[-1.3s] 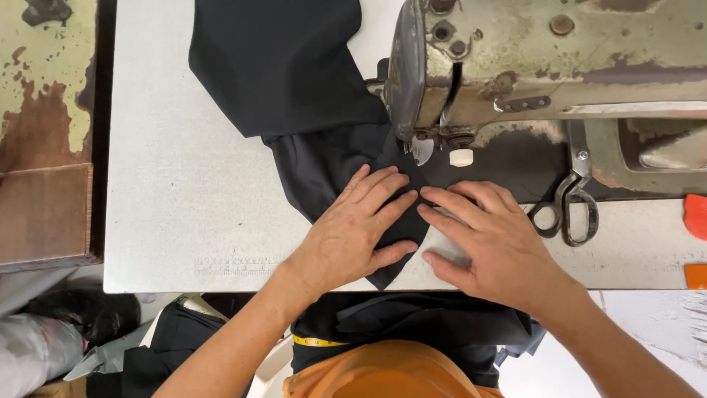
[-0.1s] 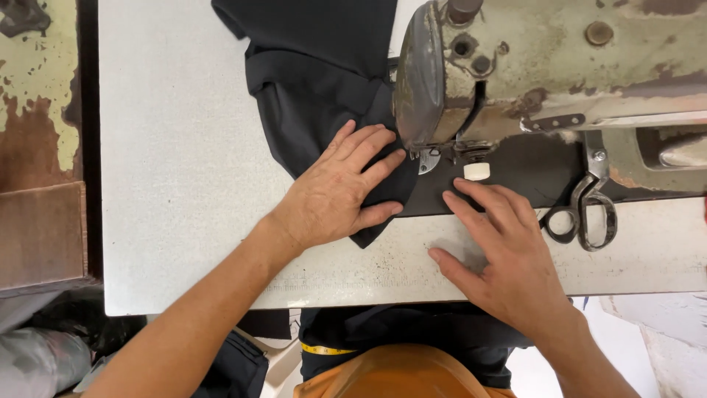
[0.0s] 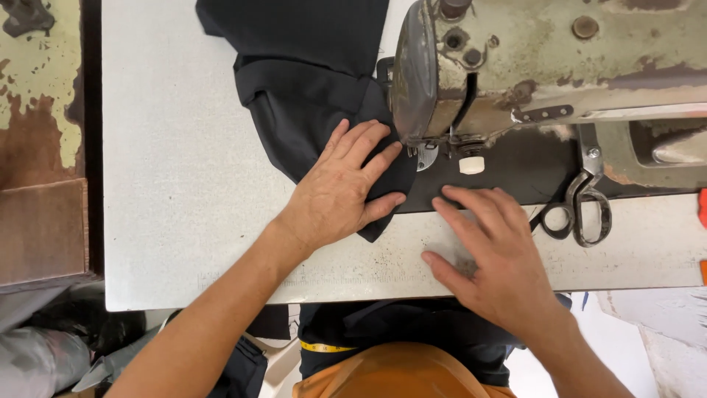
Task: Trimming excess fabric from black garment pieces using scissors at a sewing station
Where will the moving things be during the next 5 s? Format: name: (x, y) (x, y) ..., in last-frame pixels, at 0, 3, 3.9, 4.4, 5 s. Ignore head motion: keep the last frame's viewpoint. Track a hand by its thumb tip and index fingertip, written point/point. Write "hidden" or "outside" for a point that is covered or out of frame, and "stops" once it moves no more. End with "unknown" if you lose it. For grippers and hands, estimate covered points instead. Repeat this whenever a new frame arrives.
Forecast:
black garment piece: (315, 94) (242, 49) (146, 104) (144, 132) (147, 164)
metal tailor's scissors: (588, 177) (588, 177) (592, 241) (365, 287) (402, 270)
left hand: (403, 198)/(398, 148) (386, 88)/(374, 31) (286, 114)/(250, 71) (281, 131)/(244, 92) (307, 215)/(275, 169)
right hand: (422, 255)/(435, 206) outside (595, 294)/(605, 241) (384, 321)/(355, 283) (411, 316)/(400, 264)

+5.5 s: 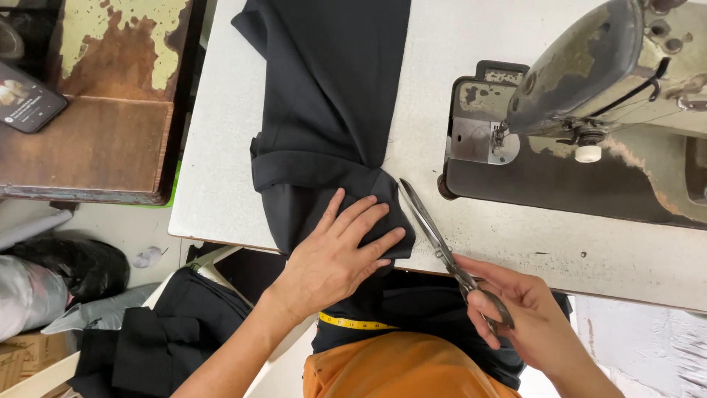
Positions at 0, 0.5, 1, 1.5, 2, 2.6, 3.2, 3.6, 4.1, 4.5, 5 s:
black garment piece: (326, 144) (328, 143) (333, 111) (340, 168) (327, 293) (402, 379) (441, 313) (458, 328) (456, 333) (396, 306) (403, 360)
metal tailor's scissors: (451, 260) (476, 247) (654, 216) stops
left hand: (387, 261)/(401, 231) (388, 261)/(398, 234) (367, 161)/(369, 155) (352, 223)/(358, 226) outside/(297, 395) (367, 318)/(418, 320) (406, 288)/(421, 294) (433, 301)/(449, 301) outside/(492, 367) (445, 267)/(443, 250) (409, 310)/(395, 310)
right hand: (471, 294)/(451, 258) (484, 287)/(479, 246) (609, 330)/(616, 287) outside/(542, 366) outside/(319, 321) (449, 293)/(448, 325) (471, 283)/(462, 269) (456, 277)/(457, 278) (428, 288)/(421, 287) (412, 365)/(396, 335) (433, 258)/(427, 265)

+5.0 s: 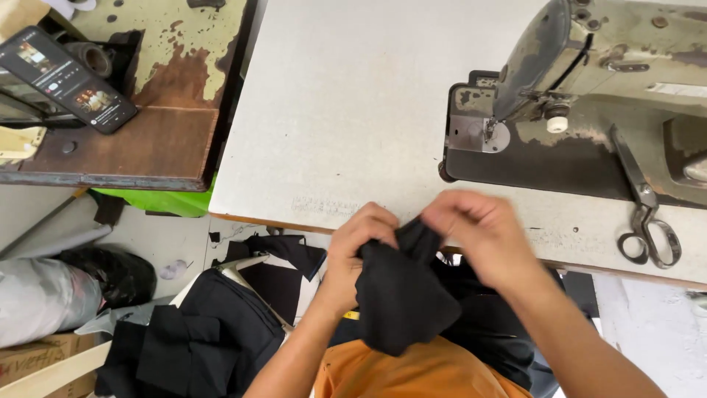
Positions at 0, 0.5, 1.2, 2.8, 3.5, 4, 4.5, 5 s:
black garment piece: (403, 293) (339, 231) (303, 224) (433, 343) (437, 318) (426, 292) (375, 286) (280, 138)
left hand: (407, 244)/(396, 247) (342, 278)/(331, 282) (271, 246)/(281, 254) unknown
right hand: (428, 209)/(424, 216) (365, 177)/(369, 177) (357, 183)/(353, 180) (556, 352)/(546, 354) (541, 310)/(533, 307) (507, 295)/(504, 289) (433, 301)/(436, 299) (340, 212)/(339, 211)

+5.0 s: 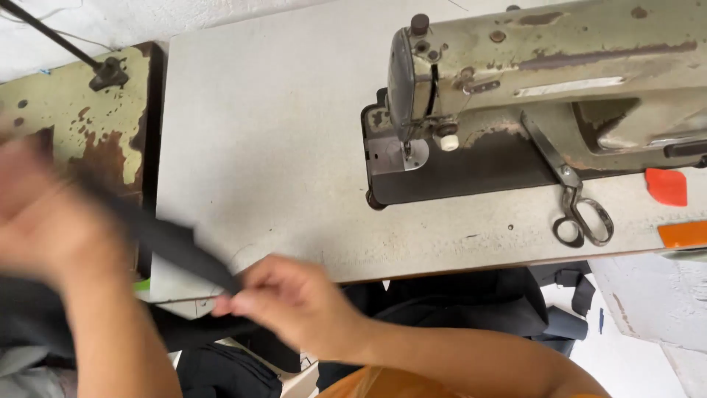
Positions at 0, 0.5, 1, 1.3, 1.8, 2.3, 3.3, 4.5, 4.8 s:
black garment piece: (166, 243) (255, 131) (264, 134) (267, 134) (280, 143) (283, 142) (284, 139) (291, 150) (287, 139)
left hand: (70, 157)/(69, 150) (389, 169)/(382, 173) (384, 170)/(378, 175) (381, 177)/(378, 182) (386, 172)/(388, 171) (389, 179)/(389, 177) (391, 175)/(391, 171) (402, 210)/(403, 183) (404, 195)/(404, 167)
right hand: (246, 303)/(246, 301) (409, 152)/(428, 157) (480, 155)/(492, 164) (400, 175)/(380, 157) (393, 194)/(394, 192) (393, 194)/(396, 195) (403, 195)/(398, 196) (412, 187)/(413, 168) (454, 166)/(479, 174)

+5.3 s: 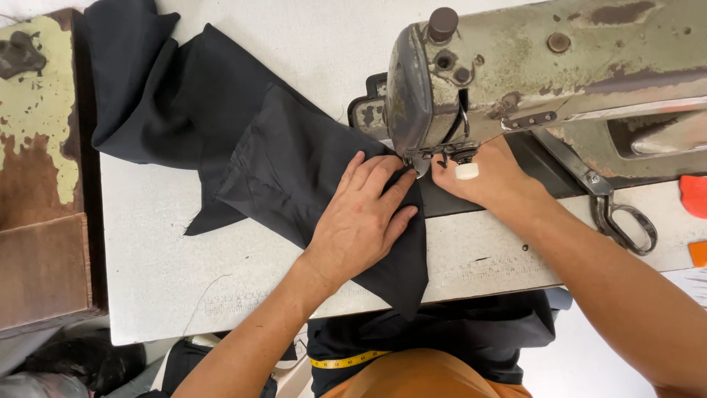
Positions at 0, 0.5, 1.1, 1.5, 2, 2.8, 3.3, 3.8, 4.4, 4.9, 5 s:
black garment piece: (265, 149) (266, 152) (265, 151) (262, 155) (260, 155) (264, 154) (266, 146) (276, 131) (287, 107) stops
left hand: (414, 210)/(412, 174) (413, 207)/(413, 171) (415, 227)/(404, 232) (395, 219)/(398, 229) (402, 224)/(400, 235) (407, 207)/(403, 190) (407, 215)/(419, 187) (399, 206)/(409, 178) (405, 227)/(397, 214) (397, 217)/(392, 216) (396, 218)/(391, 217)
right hand: (436, 166)/(453, 158) (678, 141)/(656, 140) (457, 209)/(442, 214) (406, 215)/(412, 229) (414, 217)/(422, 228) (418, 208)/(421, 213) (436, 213)/(441, 209) (434, 224)/(424, 213) (424, 217)/(415, 207) (405, 207)/(417, 209) (404, 208)/(418, 211)

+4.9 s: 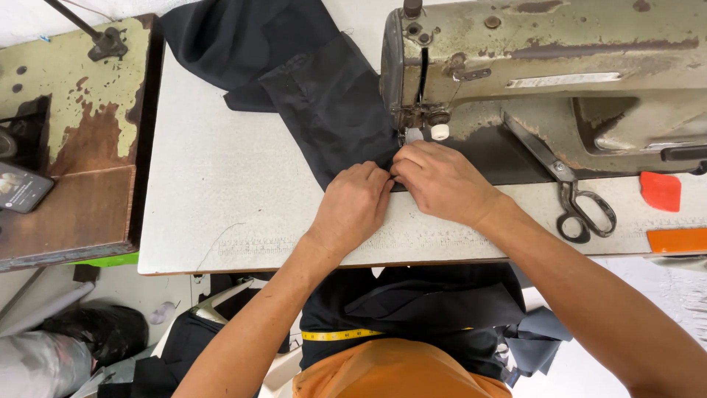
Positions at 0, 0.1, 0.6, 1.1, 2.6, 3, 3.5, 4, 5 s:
black garment piece: (304, 83) (305, 82) (305, 82) (303, 83) (316, 75) (308, 87) (285, 100) (279, 105) (277, 83)
left hand: (387, 184)/(384, 184) (386, 185)/(382, 185) (383, 189)/(380, 189) (365, 205)/(364, 203) (384, 178)/(388, 119) (394, 170)/(377, 113) (393, 159)/(368, 115) (393, 183)/(384, 136) (393, 138)/(380, 94)
right hand: (393, 172)/(404, 176) (392, 173)/(404, 177) (394, 181)/(399, 184) (393, 182)/(397, 184) (393, 204)/(394, 170) (403, 191)/(398, 155) (395, 217)/(390, 185) (401, 215)/(398, 188) (625, 171)/(653, 145)

